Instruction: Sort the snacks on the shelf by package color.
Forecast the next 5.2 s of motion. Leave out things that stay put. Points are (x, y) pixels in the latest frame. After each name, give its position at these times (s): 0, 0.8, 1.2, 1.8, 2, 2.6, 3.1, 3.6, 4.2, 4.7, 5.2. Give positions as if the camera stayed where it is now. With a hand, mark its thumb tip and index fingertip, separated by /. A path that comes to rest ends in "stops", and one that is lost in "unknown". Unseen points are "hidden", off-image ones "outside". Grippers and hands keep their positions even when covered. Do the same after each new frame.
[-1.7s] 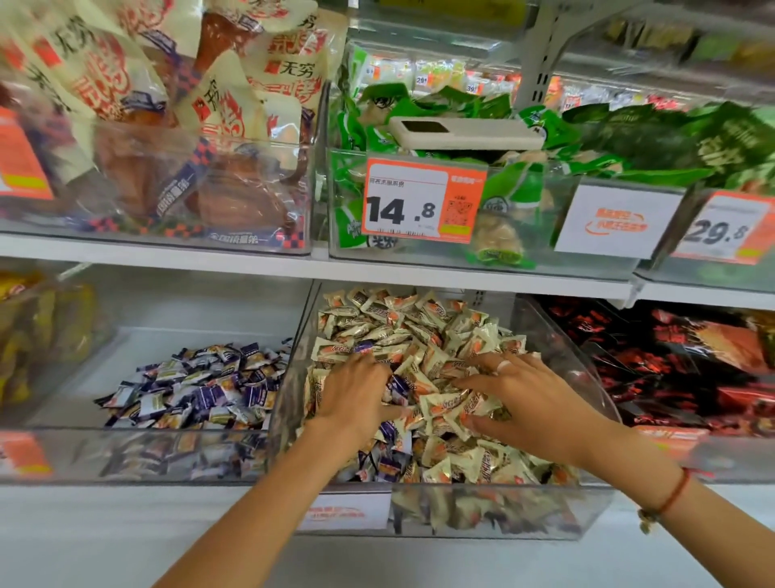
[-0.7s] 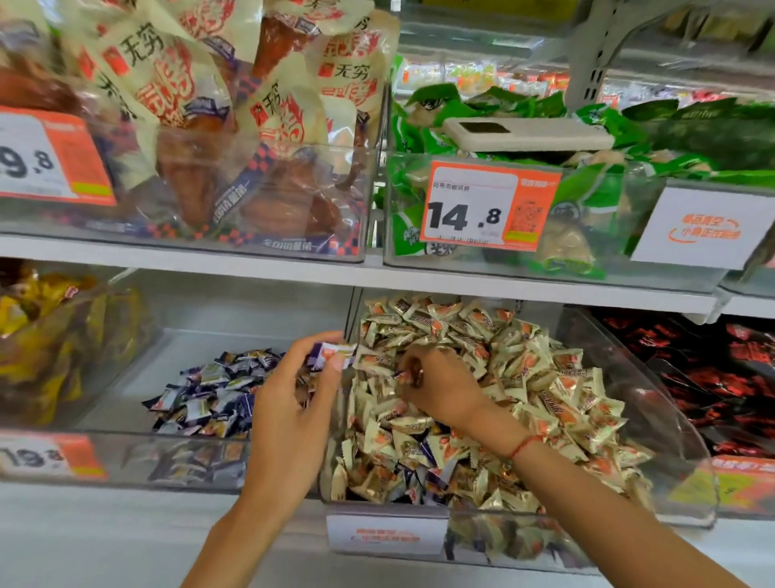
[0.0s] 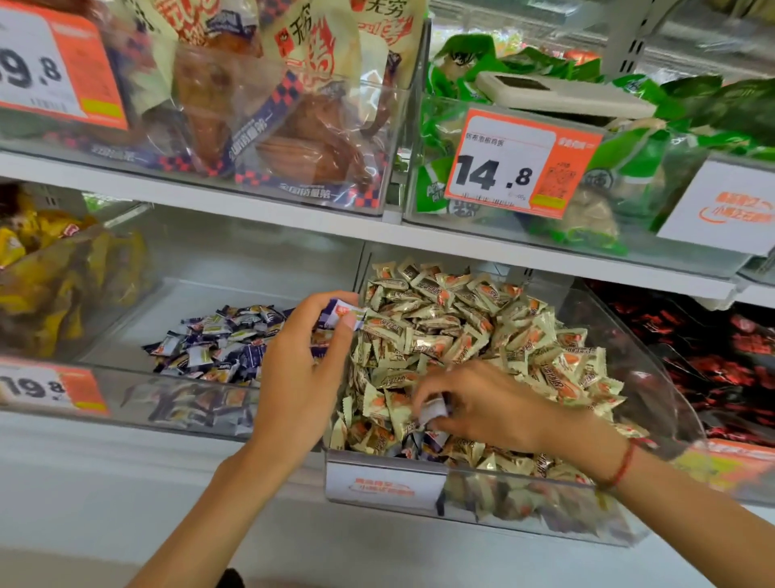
purple and white snack packet: (341, 315) (260, 327) hidden hidden hidden hidden hidden hidden hidden hidden hidden
purple and white snack packet: (432, 410) (299, 330) hidden hidden hidden hidden hidden hidden hidden hidden hidden
purple and white snack packet: hidden hidden hidden (429, 342) (405, 330) (345, 315) (352, 315) (357, 318) (354, 306) stops
left hand: (351, 317)/(361, 297) (248, 335)/(266, 304) (364, 336)/(372, 311) (418, 345)/(414, 319) (419, 335)/(416, 312) (350, 313)/(359, 302) (360, 315)/(373, 303) (362, 317)/(370, 307) (355, 304)/(364, 295) (363, 310)/(373, 301) (359, 310)/(369, 297)
right hand: (428, 425)/(412, 419) (293, 329)/(271, 316) (419, 358)/(409, 344) (424, 367)/(419, 324) (396, 361)/(410, 320) (427, 401)/(405, 384) (471, 348)/(466, 339) (443, 446)/(420, 414) (494, 406)/(480, 398) (419, 423)/(415, 382) (418, 388)/(398, 360)

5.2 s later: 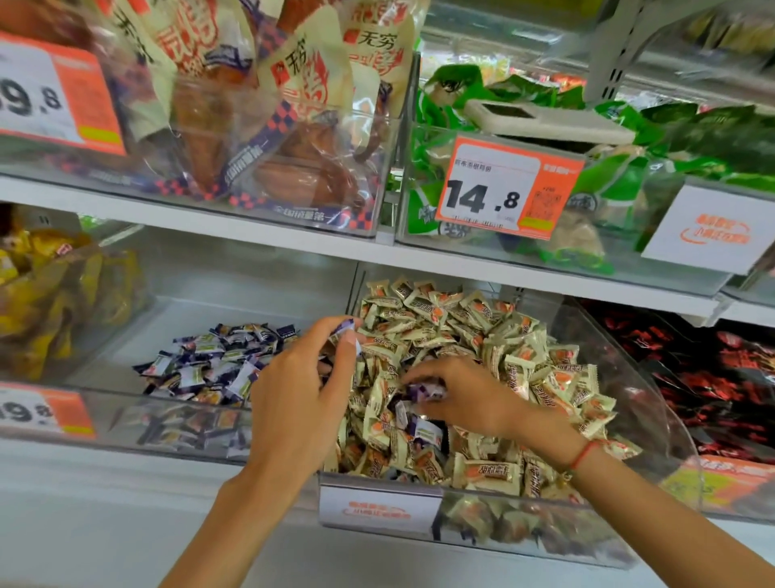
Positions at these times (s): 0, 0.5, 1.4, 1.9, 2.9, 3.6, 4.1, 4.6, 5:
purple and white snack packet: (425, 392) (410, 408) hidden hidden hidden hidden hidden hidden hidden
purple and white snack packet: hidden hidden hidden (416, 419) (344, 327) (236, 297) hidden hidden hidden
left hand: (352, 330)/(362, 317) (346, 323)/(357, 318) (271, 346)/(274, 314) (366, 377)/(369, 338) (359, 333)/(356, 317) (238, 303)/(247, 280) (306, 339)/(305, 301) (336, 345)/(349, 328) (336, 349)/(352, 336)
right hand: (412, 407)/(392, 378) (394, 429)/(378, 404) (364, 339)/(352, 323) (410, 426)/(408, 418) (381, 434)/(389, 398) (303, 330)/(309, 306) (402, 360)/(390, 338) (430, 378)/(426, 348) (436, 367)/(426, 354)

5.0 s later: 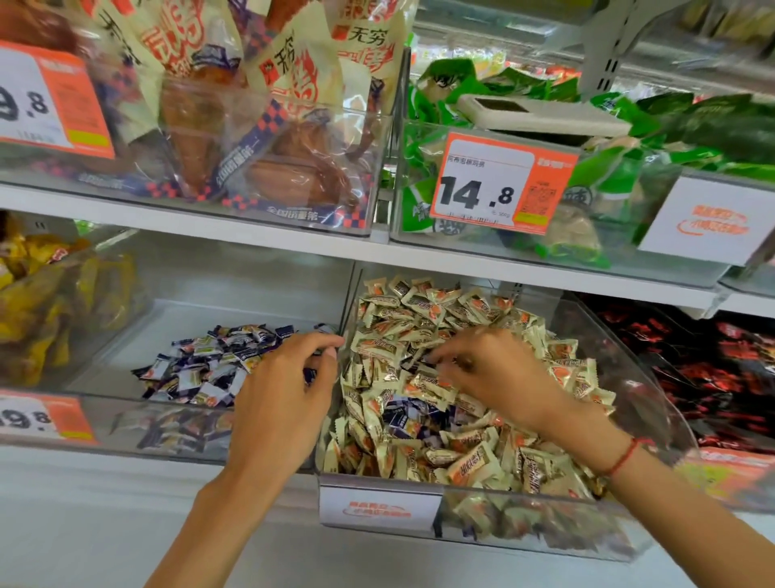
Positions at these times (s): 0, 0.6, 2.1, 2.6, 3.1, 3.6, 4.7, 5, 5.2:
purple and white snack packet: hidden (385, 335) (324, 338) (322, 334) (328, 328) (333, 331) (299, 351) stops
bunch of purple and white snack packets: hidden hidden hidden hidden hidden hidden hidden (445, 412) (420, 432)
left hand: (333, 350)/(348, 336) (374, 344)/(367, 311) (331, 348)/(331, 321) (329, 347)/(330, 318) (337, 340)/(340, 314) (343, 343)/(343, 315) (301, 360)/(305, 328) stops
right hand: (434, 365)/(423, 352) (387, 342)/(377, 329) (418, 396)/(431, 354) (460, 390)/(419, 354) (411, 429)/(396, 368) (459, 403)/(429, 391) (415, 366)/(410, 357) (451, 394)/(440, 381) (453, 413)/(436, 394)

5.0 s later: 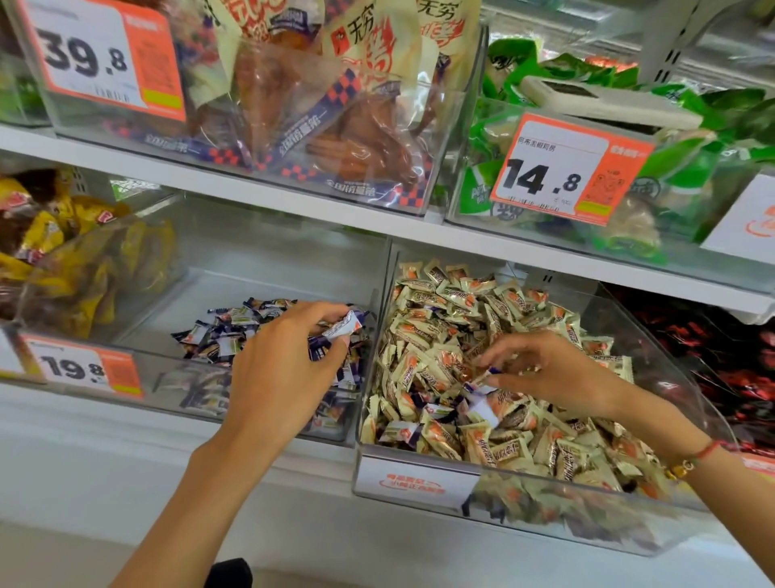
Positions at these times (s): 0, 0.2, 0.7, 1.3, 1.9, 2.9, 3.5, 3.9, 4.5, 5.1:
purple and white snack packet: (343, 325) (346, 326) (355, 329) (318, 303) hidden hidden hidden hidden hidden hidden
bunch of purple and white snack packets: (481, 398) (455, 415) (446, 374) (434, 322) (318, 355) hidden hidden hidden hidden hidden
purple and white snack packet: hidden hidden hidden hidden hidden (460, 349) (336, 288) hidden hidden hidden
left hand: (345, 335)/(350, 306) (348, 337)/(354, 305) (359, 340)/(363, 310) (320, 315)/(325, 293) (274, 326)/(282, 297) (354, 293)/(361, 279) (325, 292)/(327, 286) (406, 351)/(393, 306) (392, 353)/(389, 304) (393, 350)/(389, 302)
right hand: (487, 380)/(476, 366) (490, 399)/(473, 379) (439, 417)/(420, 391) (440, 334)/(448, 300) (331, 322)/(318, 288) (458, 355)/(442, 344) (448, 345)/(432, 331) (413, 429)/(395, 397) (454, 396)/(458, 396) (430, 398)/(420, 382)

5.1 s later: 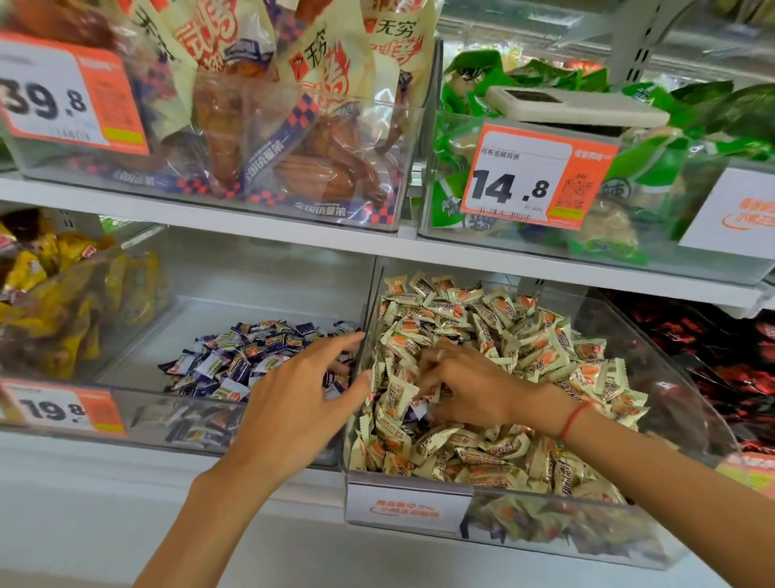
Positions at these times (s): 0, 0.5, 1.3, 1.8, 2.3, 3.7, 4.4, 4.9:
purple and white snack packet: (419, 410) (391, 341) hidden hidden hidden hidden hidden hidden
purple and white snack packet: hidden hidden hidden hidden (399, 404) (340, 324) hidden hidden
left hand: (376, 369)/(370, 320) (391, 336)/(388, 313) (373, 367)/(375, 327) (368, 364)/(376, 329) (370, 363)/(374, 325) (358, 330)/(355, 320) (301, 360)/(324, 329) (381, 356)/(387, 330)
right hand: (423, 414)/(412, 398) (401, 342)/(384, 338) (380, 443)/(373, 395) (391, 426)/(377, 395) (463, 418)/(452, 424) (398, 360)/(391, 352) (403, 439)/(401, 436) (405, 393)/(393, 391)

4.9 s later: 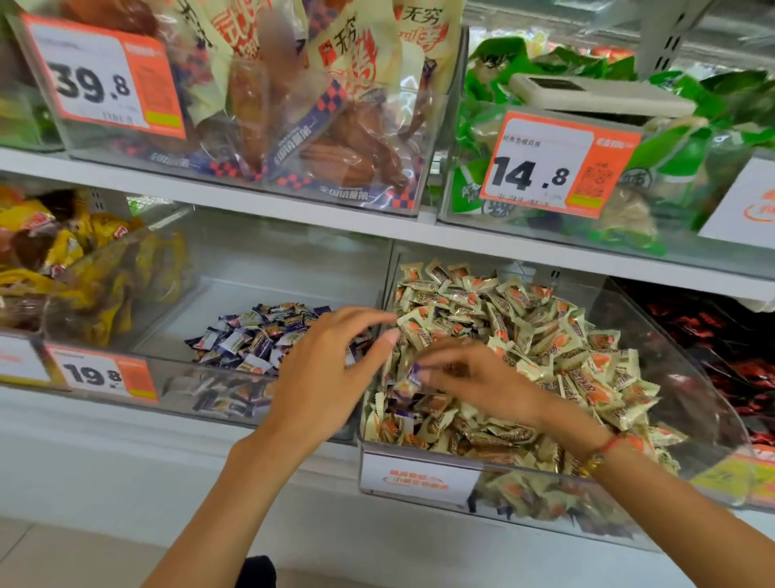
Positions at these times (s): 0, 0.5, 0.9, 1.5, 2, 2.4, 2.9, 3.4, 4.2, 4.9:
purple and white snack packet: (411, 381) (380, 316) (354, 315) hidden hidden hidden hidden hidden hidden hidden
purple and white snack packet: hidden (404, 422) (386, 377) (354, 299) hidden hidden hidden hidden hidden hidden
purple and white snack packet: hidden hidden hidden hidden hidden hidden hidden hidden (418, 391) (420, 343)
left hand: (398, 336)/(403, 312) (383, 325)/(381, 309) (350, 320)/(354, 305) (338, 289)/(366, 291) (380, 303)/(375, 282) (387, 316)/(387, 287) (389, 322)/(385, 293) (393, 315)/(389, 284) (387, 321)/(386, 295) (393, 317)/(391, 292)
right hand: (418, 374)/(406, 372) (407, 331)/(396, 324) (401, 431)/(398, 420) (364, 308)/(362, 298) (433, 285)/(438, 265) (428, 336)/(415, 320) (479, 424)/(453, 433) (421, 385)/(409, 333) (429, 366)/(429, 360) (416, 355)/(415, 353)

